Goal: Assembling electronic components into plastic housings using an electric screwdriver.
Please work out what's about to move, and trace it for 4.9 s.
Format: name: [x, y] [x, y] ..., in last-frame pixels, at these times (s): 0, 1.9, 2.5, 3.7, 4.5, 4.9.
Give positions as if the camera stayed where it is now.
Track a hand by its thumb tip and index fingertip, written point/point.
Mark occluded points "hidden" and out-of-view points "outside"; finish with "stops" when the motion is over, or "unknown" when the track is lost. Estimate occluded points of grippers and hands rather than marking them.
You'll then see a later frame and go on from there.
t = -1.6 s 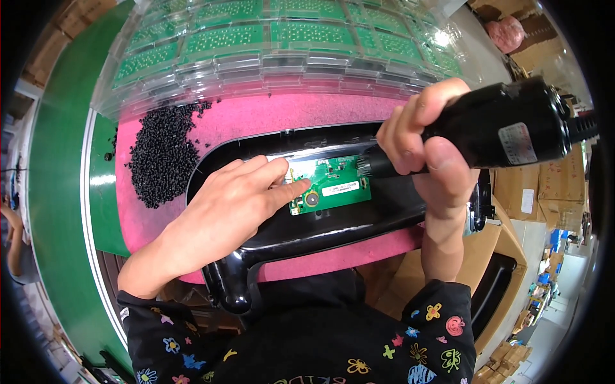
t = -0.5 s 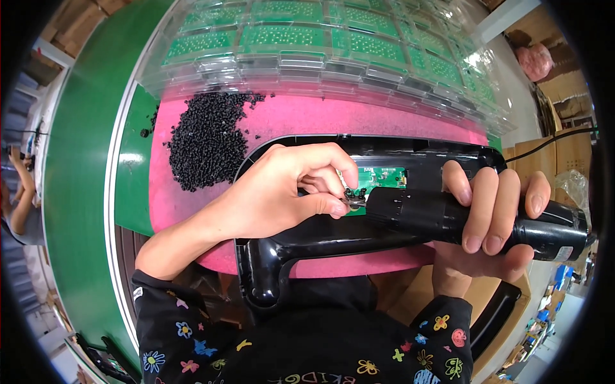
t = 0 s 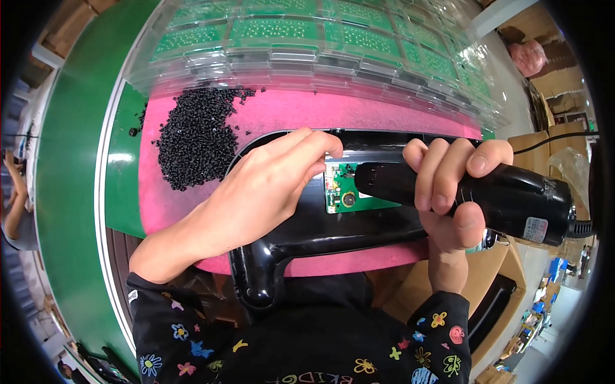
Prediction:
black electric screwdriver: [461, 194] [477, 230] [464, 229] [516, 227] [497, 176] [454, 117]
black plastic housing with circuit board: [356, 204] [356, 204] [356, 204] [356, 204] [374, 200] [367, 221]
left hand: [320, 168]/[331, 153] [332, 196]/[340, 185] [330, 183]/[325, 179] [313, 219]/[344, 170] [299, 152]/[314, 120] [298, 182]/[287, 172]
right hand: [461, 226]/[484, 157] [516, 289]/[531, 214] [382, 282]/[413, 208] [515, 248]/[522, 187] [501, 181]/[485, 141] [472, 220]/[498, 173]

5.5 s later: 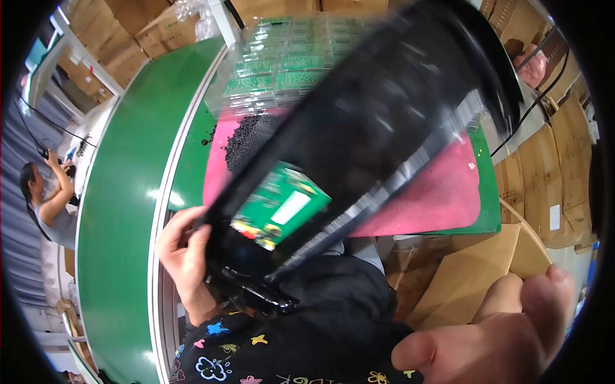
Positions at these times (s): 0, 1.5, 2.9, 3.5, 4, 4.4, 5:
black plastic housing with circuit board: [346, 154] [148, 201] stops
black plastic housing: hidden [489, 302] [415, 194] [414, 192] [399, 189] stops
green circuit board: hidden hidden [444, 35] [442, 16] [408, 137] [402, 194] [394, 179]
left hand: [213, 219]/[206, 203] [197, 103]/[196, 87] [371, 162]/[381, 147] [364, 152]/[372, 134] [362, 152]/[381, 109] [361, 204]/[388, 165] [357, 197]/[376, 159]
right hand: [414, 333]/[424, 326] [473, 311]/[474, 314] [456, 44]/[453, 38] [459, 20]/[447, 5] [433, 129]/[434, 118] [430, 227]/[436, 178] [420, 205]/[422, 164]

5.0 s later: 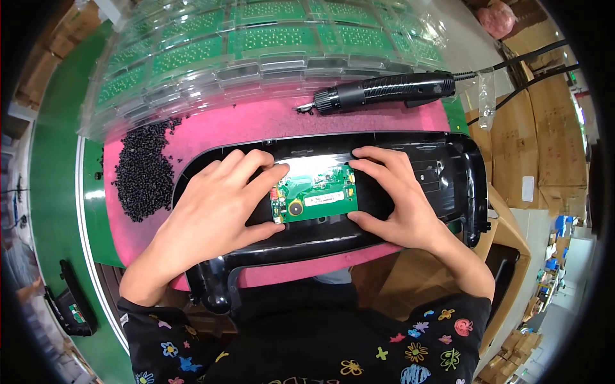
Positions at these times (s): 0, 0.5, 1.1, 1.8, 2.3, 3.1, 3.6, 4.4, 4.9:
black electric screwdriver: [382, 92] [382, 92] [382, 92] [388, 80] [406, 113] [402, 165] [402, 183] [423, 188] [433, 154]
left hand: [268, 226]/[282, 169] [267, 228]/[283, 169] [270, 226]/[286, 169] [280, 224]/[276, 157] [271, 196]/[264, 157] [251, 192]/[244, 182] [267, 209]/[255, 197] [266, 205]/[261, 193] [272, 218]/[266, 210]
right hand: [358, 214]/[356, 162] [359, 214]/[355, 163] [364, 216]/[356, 161] [448, 71]/[468, 64] [513, 75]/[465, 48] [502, 180]/[433, 129] [518, 225]/[461, 167] [527, 231]/[485, 166] [472, 158]/[423, 119]

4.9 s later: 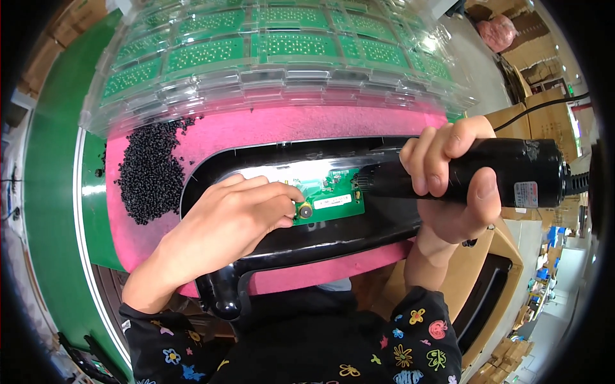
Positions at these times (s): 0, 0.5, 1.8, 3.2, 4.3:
black electric screwdriver: [461, 173] [458, 166] [415, 211] [414, 219] [304, 286]
left hand: [288, 226]/[283, 217] [288, 220]/[282, 211] [268, 185]/[263, 181] [286, 217]/[284, 204] [287, 206]/[278, 199]
right hand: [495, 179]/[452, 140] [452, 180]/[422, 135] [497, 250]/[430, 156] [552, 234]/[496, 173] [351, 360]/[321, 254]

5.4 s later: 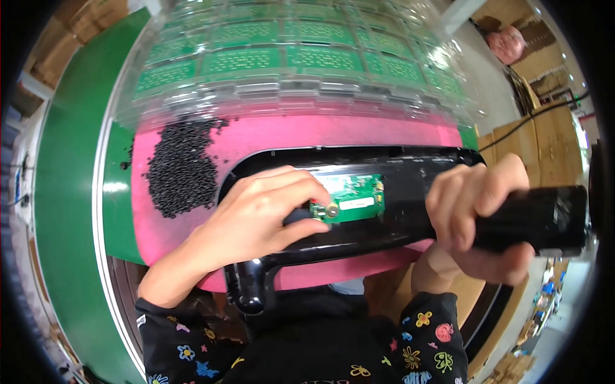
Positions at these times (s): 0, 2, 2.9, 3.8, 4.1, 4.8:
black electric screwdriver: [500, 219] hidden [459, 137] stops
black plastic housing: [351, 211] [359, 182] [60, 237] [45, 274] stops
green circuit board: [348, 199] [306, 195] [57, 249] [48, 280] stops
black plastic housing: [490, 312] [490, 312] [490, 312] [490, 312] [476, 307] [522, 280]
left hand: [318, 230]/[323, 205] [245, 169]/[239, 155] [58, 266]/[59, 252] [174, 229]/[153, 199] outside unknown
right hand: [530, 273]/[494, 196] [529, 204]/[575, 218] [484, 318]/[493, 323] [481, 316]/[489, 317] [474, 318]/[482, 316] [544, 284]/[544, 281]

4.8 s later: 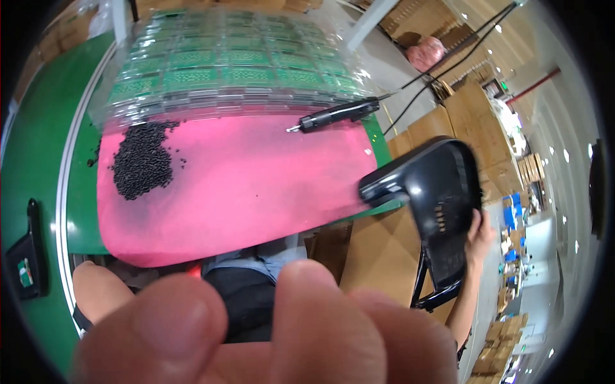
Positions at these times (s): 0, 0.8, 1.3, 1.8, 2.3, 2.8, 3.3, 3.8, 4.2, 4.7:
black plastic housing: [442, 211] [254, 169] [241, 184] [258, 185] stops
green circuit board: [154, 20] [154, 20] [156, 22] [180, 50] [239, 138] [254, 200] [249, 185] [249, 187] [251, 187] [259, 182]
left hand: [297, 380]/[319, 368] [224, 167]/[225, 149] [217, 179]/[220, 155] [195, 128]/[186, 116] [199, 160]/[205, 116] [214, 215]/[227, 174] [216, 208]/[221, 167] [216, 208]/[221, 167] [218, 207]/[222, 165] [232, 229]/[223, 191]
right hand: [474, 210]/[473, 207] [213, 70]/[208, 54] [159, 28]/[164, 18] [206, 39]/[186, 28] [281, 115]/[273, 100] [291, 217]/[287, 174] [283, 195]/[277, 160] [283, 197]/[277, 161] [284, 196]/[278, 161] [288, 197]/[284, 146]

